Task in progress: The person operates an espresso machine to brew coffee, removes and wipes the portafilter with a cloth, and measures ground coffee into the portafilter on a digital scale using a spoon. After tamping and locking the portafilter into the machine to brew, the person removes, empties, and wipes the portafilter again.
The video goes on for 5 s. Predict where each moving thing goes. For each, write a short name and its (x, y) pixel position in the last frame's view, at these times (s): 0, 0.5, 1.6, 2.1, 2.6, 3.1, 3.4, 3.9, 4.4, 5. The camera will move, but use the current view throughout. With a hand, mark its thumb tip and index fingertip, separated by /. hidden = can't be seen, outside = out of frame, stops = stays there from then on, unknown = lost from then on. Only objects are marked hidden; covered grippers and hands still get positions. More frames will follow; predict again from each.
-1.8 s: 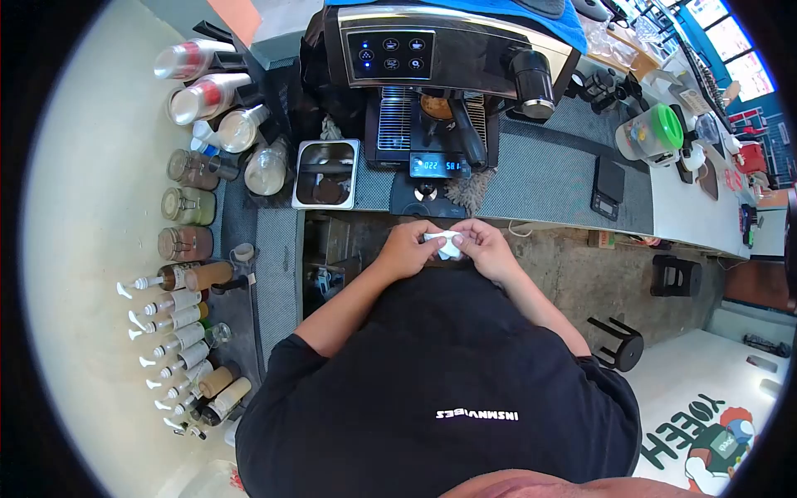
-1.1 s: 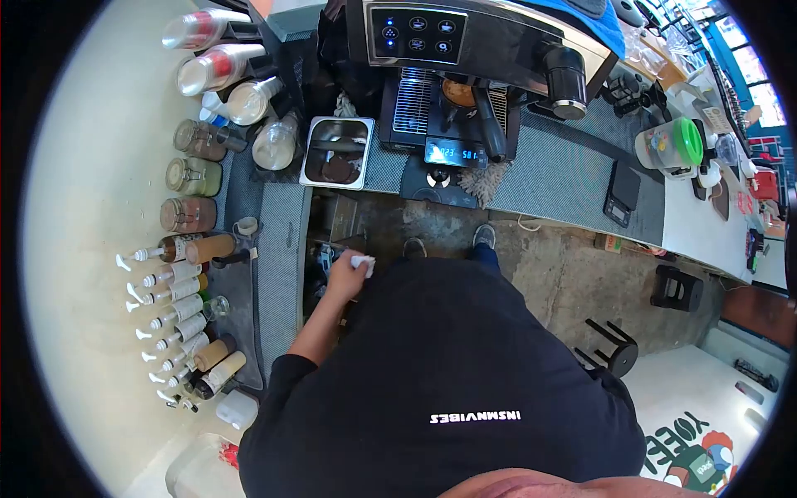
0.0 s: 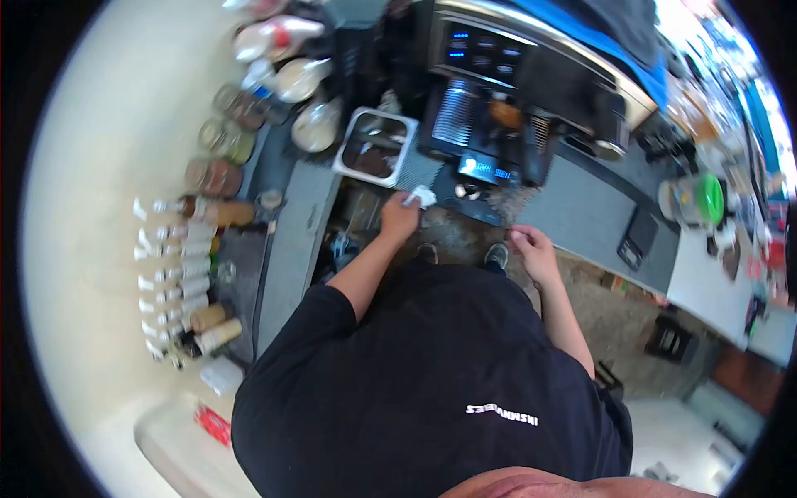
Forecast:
black digital scale with blue display: (492, 156) (492, 156) (495, 161) (528, 192) (582, 205) stops
portafilter with black handle: (529, 137) (529, 137) (529, 137) (529, 137) (529, 137) (529, 137) (527, 135) (447, 97) (421, 127) (384, 149)
left hand: (416, 199)/(410, 197) (336, 261)/(341, 271) (497, 131)/(489, 132) (495, 136)/(493, 141) (498, 152)/(501, 147) (477, 153)/(472, 150) (427, 170)/(427, 167) (393, 173)/(397, 171) (368, 184)/(368, 195) (368, 179)/(374, 188)
right hand: (515, 233)/(513, 228) (514, 230)/(510, 230) (511, 182)/(515, 176) (552, 222)/(556, 213) (588, 237)/(593, 233) (581, 188)/(566, 185) (530, 130)/(518, 137) (452, 82)/(443, 82) (409, 155)/(409, 159) (394, 174)/(390, 157)

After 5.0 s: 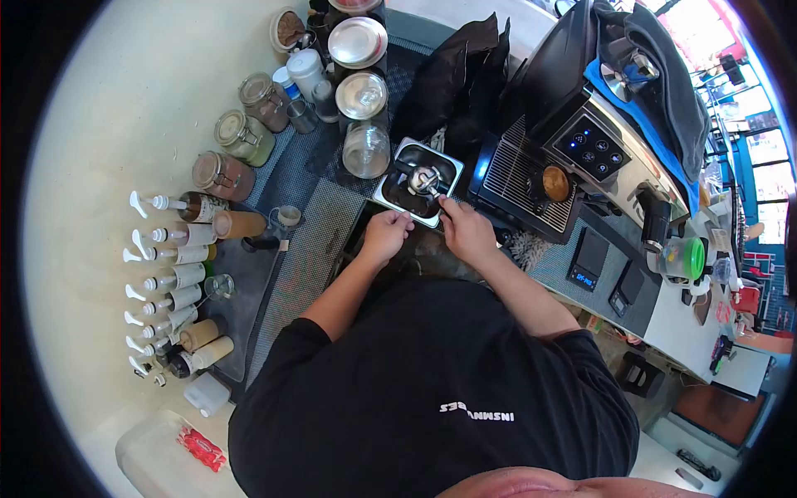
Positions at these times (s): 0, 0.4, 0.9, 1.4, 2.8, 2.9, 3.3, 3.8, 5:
portafilter with black handle: (438, 192) (438, 191) (443, 194) (567, 264) (373, 336) (374, 348) (377, 285) (407, 282) (439, 257)
gray shaggy cloth: (527, 249) (527, 249) (527, 249) (524, 265) (348, 350) (350, 342) (353, 301) (359, 257) (386, 260)
left hand: (409, 216)/(411, 225) (411, 213)/(413, 221) (409, 215)/(412, 222) (524, 280)/(530, 270) (329, 353)/(347, 336) (327, 342)/(348, 331) (323, 301)/(345, 283) (370, 303)/(360, 287) (387, 249)/(405, 235)
right hand: (445, 219)/(443, 200) (447, 215)/(445, 196) (448, 220)/(447, 200) (588, 285)/(577, 276) (414, 338)/(390, 339) (411, 337)/(385, 354) (403, 307)/(388, 292) (422, 295)/(410, 290) (466, 287)/(472, 260)

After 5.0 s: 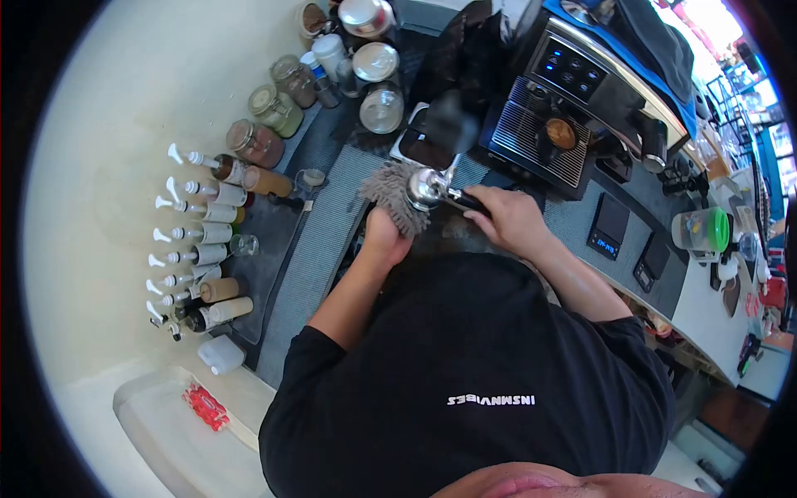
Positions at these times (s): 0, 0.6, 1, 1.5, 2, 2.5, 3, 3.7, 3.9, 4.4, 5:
portafilter with black handle: (446, 194) (611, 248) (618, 212) stops
gray shaggy cloth: (395, 195) (568, 216) (565, 214) (569, 207) (569, 207) (569, 207) (569, 207) (569, 207) (569, 207) (569, 207) hidden
left hand: (396, 184)/(413, 173) (545, 197)/(561, 208) (539, 214)/(537, 217) (552, 221)/(546, 219) (590, 235)/(580, 235) (594, 237)/(583, 235) (586, 230)/(583, 232) (588, 223)/(585, 227) (609, 220)/(605, 225) (629, 195)/(625, 185) (640, 167)/(626, 134)
right hand: (470, 216)/(474, 188) (614, 261)/(612, 257) (625, 223)/(628, 215) (637, 224)/(645, 218) (612, 258)/(610, 260) (611, 259)/(608, 261) (646, 184)/(662, 176) (631, 155)/(658, 144) (632, 159)/(660, 144) (653, 159)/(653, 155) (654, 160)/(650, 156)

